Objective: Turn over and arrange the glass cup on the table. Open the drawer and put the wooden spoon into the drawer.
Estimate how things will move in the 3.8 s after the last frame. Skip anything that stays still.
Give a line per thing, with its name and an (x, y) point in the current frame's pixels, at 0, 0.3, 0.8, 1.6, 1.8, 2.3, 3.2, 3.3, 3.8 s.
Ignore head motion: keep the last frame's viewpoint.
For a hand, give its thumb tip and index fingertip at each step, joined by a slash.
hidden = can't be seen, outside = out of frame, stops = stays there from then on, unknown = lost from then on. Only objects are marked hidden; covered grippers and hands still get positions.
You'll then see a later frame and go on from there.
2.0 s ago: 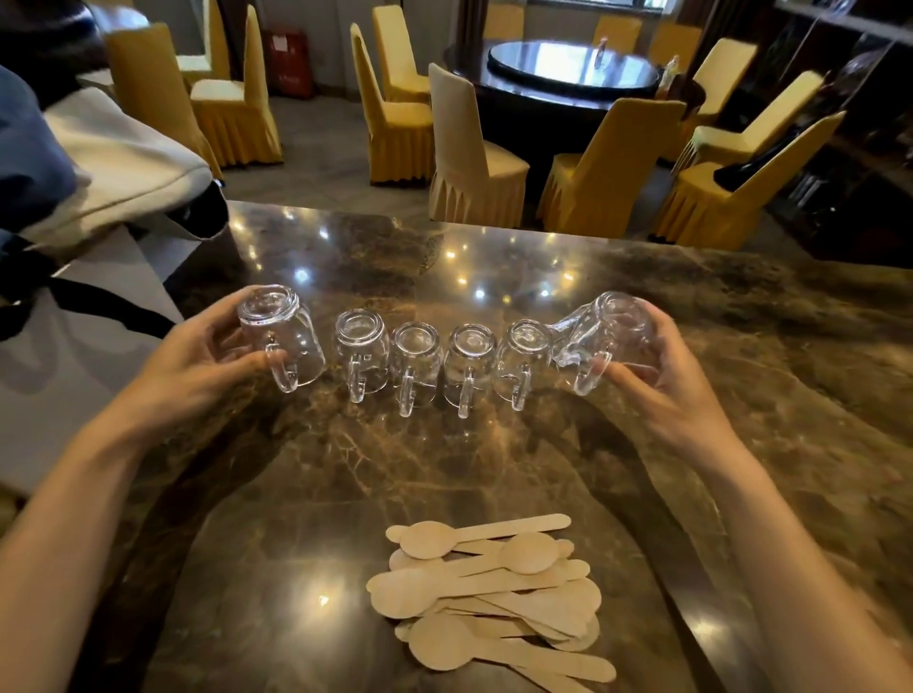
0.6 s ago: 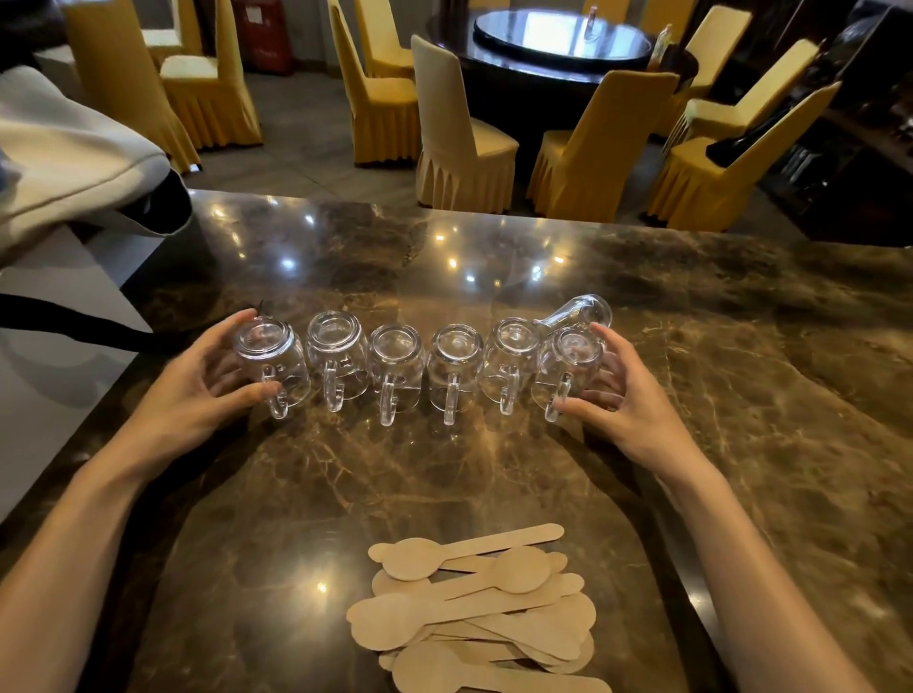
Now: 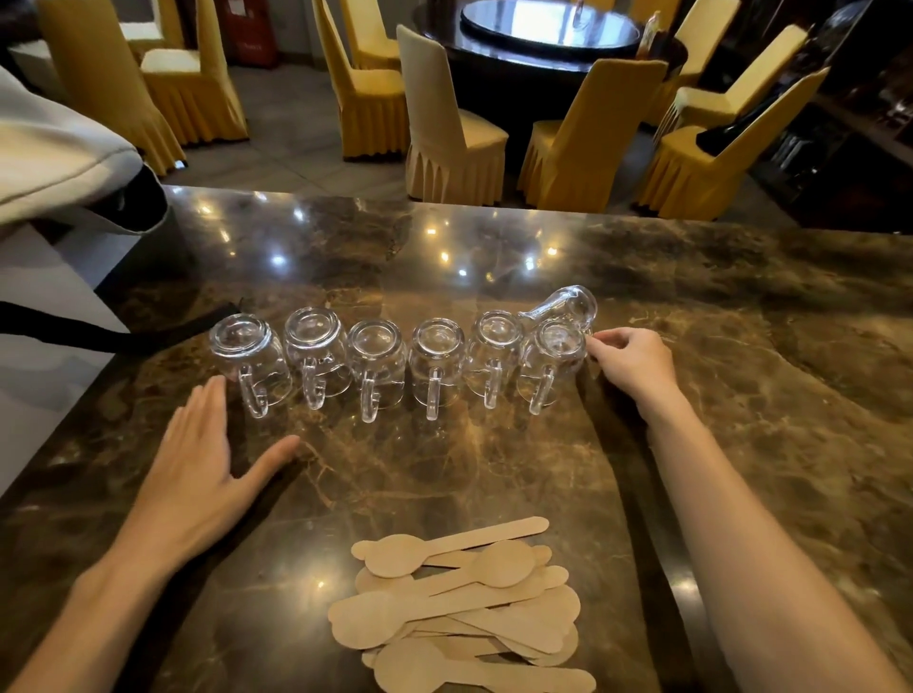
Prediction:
small glass cup with handle: (562, 310) (562, 310) (558, 311) (639, 337) (633, 363) (622, 368) (615, 364) stops
left hand: (291, 437)/(228, 374) (310, 449)/(229, 390) (312, 453)/(247, 402) (314, 457)/(247, 404) (312, 458)/(247, 406) (311, 460)/(245, 407) (307, 461)/(246, 410) stops
right hand: (578, 332)/(587, 340) (574, 331)/(583, 346) (578, 317)/(574, 329) (631, 357)/(627, 359) (625, 380)/(622, 387) (613, 388)/(610, 384) (656, 487)/(647, 492) (653, 520)/(641, 526) outside

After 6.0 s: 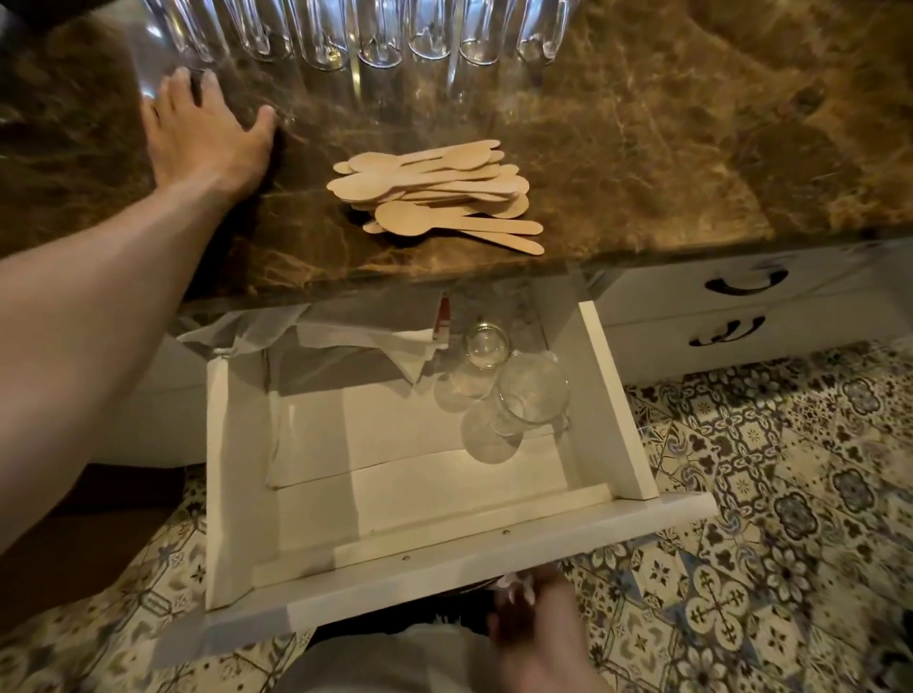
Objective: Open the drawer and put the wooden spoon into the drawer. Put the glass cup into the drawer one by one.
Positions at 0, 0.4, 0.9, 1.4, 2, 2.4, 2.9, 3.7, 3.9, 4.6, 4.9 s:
bunch of wooden spoons: (435, 190) (435, 190) (433, 196) (417, 166) (418, 47) (405, 236) (411, 441) (504, 482) (511, 478) (501, 470) (501, 466)
left hand: (269, 103)/(200, 61) (270, 101)/(198, 62) (271, 104)/(198, 63) (269, 104)/(197, 61) (266, 104)/(198, 63) (268, 109)/(202, 67) (273, 114)/(207, 79) (276, 111)/(218, 112) (276, 111)/(217, 112) (271, 107)/(202, 66) (270, 102)/(202, 68)
right hand: (546, 561)/(544, 570) (540, 306)/(558, 207) (430, 232)/(393, 134) (421, 194)/(425, 171) (392, 90)/(395, 80) (349, 295)/(341, 280) (401, 481)/(393, 453) (537, 452)/(521, 445) (550, 447)/(518, 430) (552, 470)/(537, 451) (542, 355)/(526, 357)

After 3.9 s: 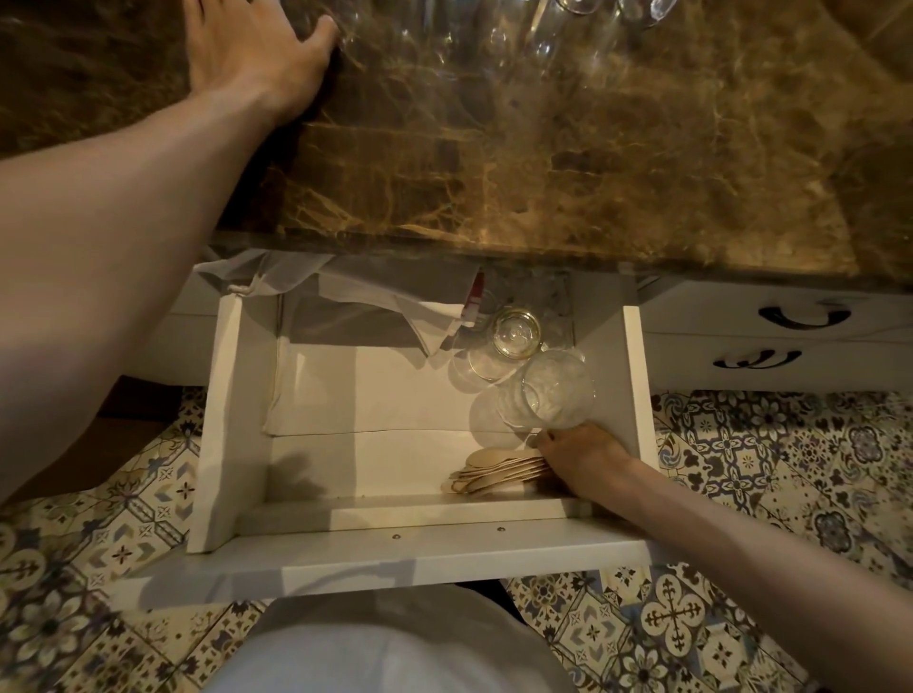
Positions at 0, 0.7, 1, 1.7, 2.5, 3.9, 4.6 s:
small glass cup with handle: outside outside outside outside outside (301, 285) (342, 337)
small glass cup with handle: outside outside outside outside outside (416, 303) (399, 355)
left hand: (335, 24)/(268, 14) (331, 19)/outside (330, 13)/outside outside outside (317, 359)/(313, 342) (354, 370)/(347, 362)
right hand: (558, 449)/(527, 424) (560, 477)/(546, 453) (593, 369)/(568, 363) outside outside (381, 402)/(386, 385) (373, 402)/(378, 394)

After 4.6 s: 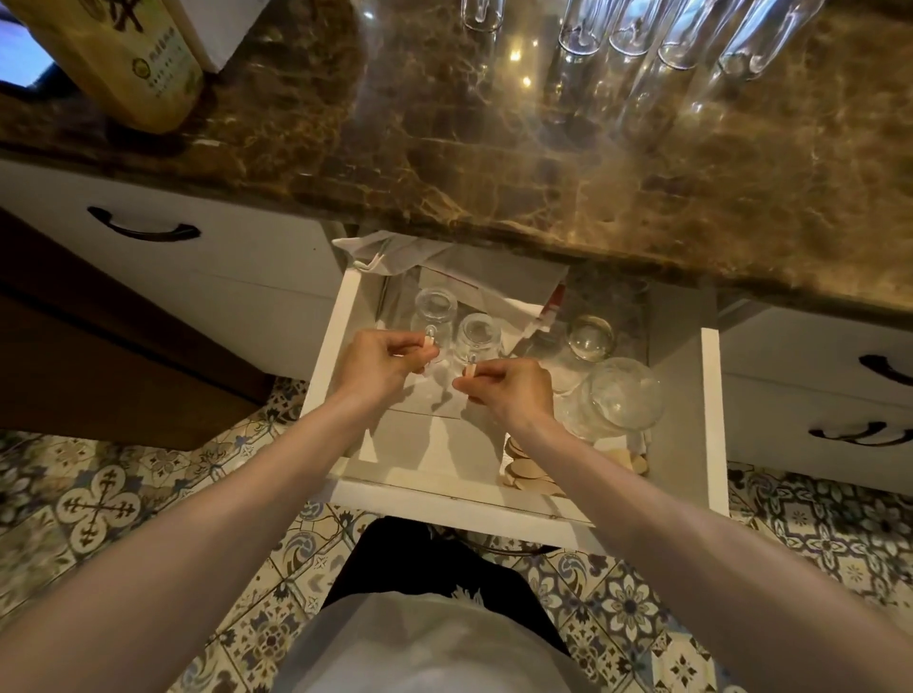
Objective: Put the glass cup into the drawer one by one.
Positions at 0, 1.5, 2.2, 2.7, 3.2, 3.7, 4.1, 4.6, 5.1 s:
small glass cup with handle: (434, 317) (409, 294) stops
small glass cup with handle: (482, 13) (482, 13) (482, 13) (482, 13) outside outside outside outside outside
small glass cup with handle: (478, 344) (453, 311) stops
small glass cup with handle: (586, 24) (586, 24) (586, 24) (586, 24) outside outside outside outside outside
left hand: (440, 345)/(436, 337) (422, 325)/(411, 322) (471, 34)/(481, 23) outside outside outside outside outside (466, 4)/outside
right hand: (450, 379)/(456, 374) (427, 342)/(440, 345) (521, 74)/(526, 89) outside outside/(597, 7) outside/(575, 7) outside outside (545, 40)/(550, 35)

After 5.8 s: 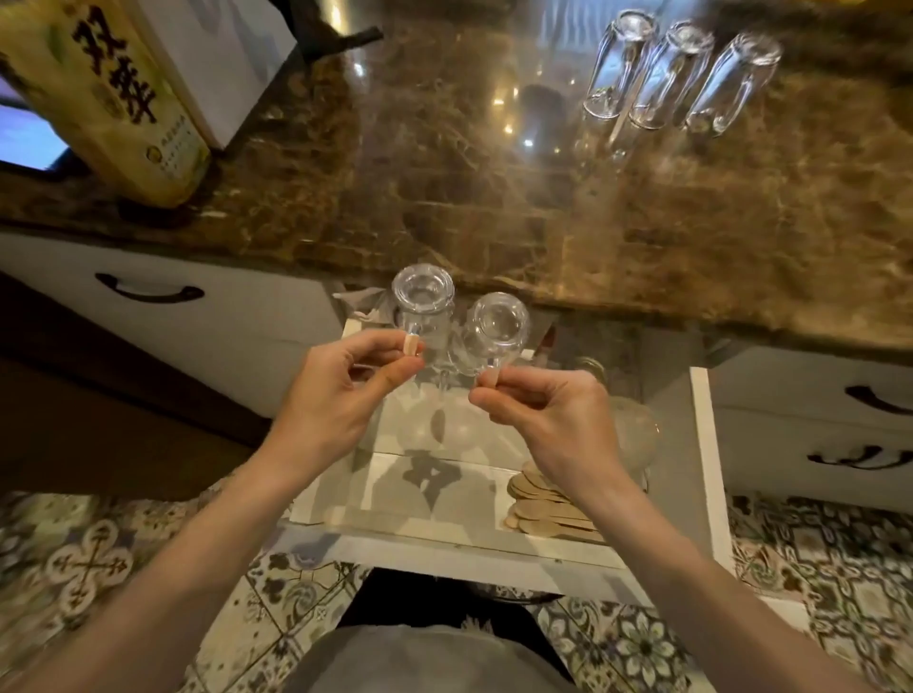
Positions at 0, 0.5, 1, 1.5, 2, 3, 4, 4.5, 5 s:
small glass cup with handle: (424, 307) (417, 387) (413, 395) (393, 408) (379, 406) stops
small glass cup with handle: (492, 333) (468, 396) (453, 417) (438, 416) (426, 417) stops
small glass cup with handle: (619, 64) (619, 64) (619, 64) (619, 64) (619, 64) (619, 64) (608, 81) (610, 79) (600, 86)
left hand: (424, 362)/(429, 341) (421, 430)/(419, 418) (405, 435)/(409, 429) (409, 438)/(408, 453) (409, 446)/(413, 452) (532, 235)/(544, 229) (617, 86)/(606, 74) (635, 85)/(624, 74) (613, 82)/(609, 77)
right hand: (469, 398)/(474, 376) (454, 448)/(457, 436) (444, 465)/(445, 458) (429, 463)/(431, 453) (414, 462)/(420, 457) (520, 324)/(517, 317) (658, 71)/(665, 84) (645, 85)/(646, 91) (647, 88)/(654, 89)

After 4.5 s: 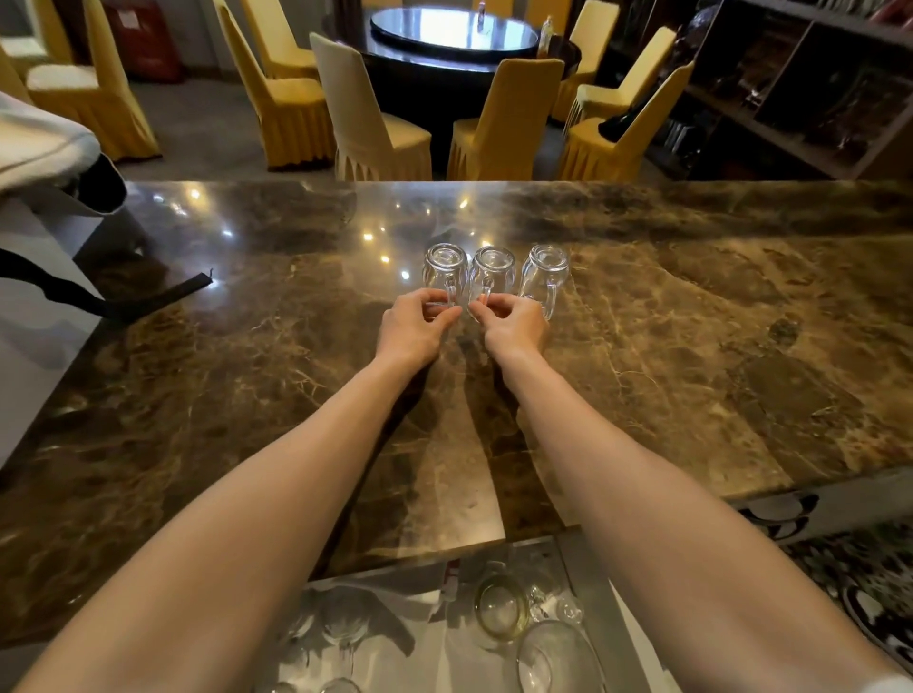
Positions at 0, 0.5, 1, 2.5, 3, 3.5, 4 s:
small glass cup with handle: (444, 276) (433, 293) (351, 389) (397, 640) (398, 640) (389, 659) hidden
small glass cup with handle: (491, 277) (491, 281) (482, 363) (450, 625) (450, 629) (449, 632) (447, 639)
left hand: (460, 307)/(450, 294) (439, 316)/(435, 306) (368, 452)/(367, 419) (411, 682)/(399, 678) (432, 665)/(418, 677) outside (408, 667)/(403, 648)
right hand: (470, 301)/(473, 302) (471, 311)/(478, 307) (458, 455)/(459, 435) (417, 688)/(419, 688) (423, 691)/outside outside outside

